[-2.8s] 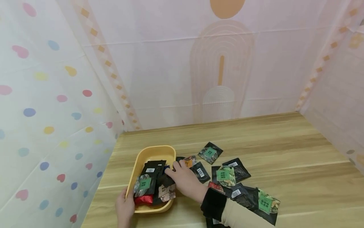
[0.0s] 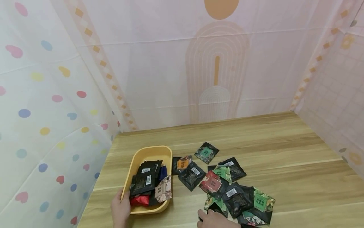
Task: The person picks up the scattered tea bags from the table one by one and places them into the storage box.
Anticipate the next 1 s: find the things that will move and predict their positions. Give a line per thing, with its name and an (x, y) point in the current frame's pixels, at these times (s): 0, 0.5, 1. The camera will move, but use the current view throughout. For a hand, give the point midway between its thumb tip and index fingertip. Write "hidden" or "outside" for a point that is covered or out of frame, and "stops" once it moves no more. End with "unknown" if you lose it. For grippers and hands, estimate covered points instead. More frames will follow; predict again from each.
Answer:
black tea bag with barcode: (215, 211) (215, 206) (163, 172)
right hand: outside outside (160, 182)

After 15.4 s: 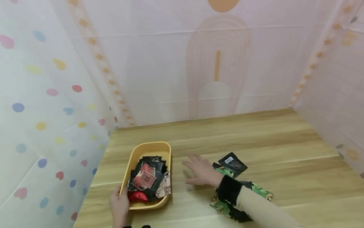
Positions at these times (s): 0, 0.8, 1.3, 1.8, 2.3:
light green tea bag: (224, 172) (217, 177) (213, 174) (197, 168) (168, 166)
right hand: (176, 171) (203, 176) (205, 175) (190, 166) (160, 166)

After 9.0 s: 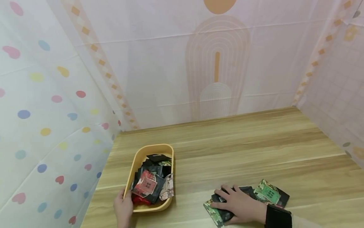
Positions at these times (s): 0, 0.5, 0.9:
black tea bag with barcode: (222, 206) (225, 194) (203, 172)
right hand: (208, 213) (212, 197) (191, 179)

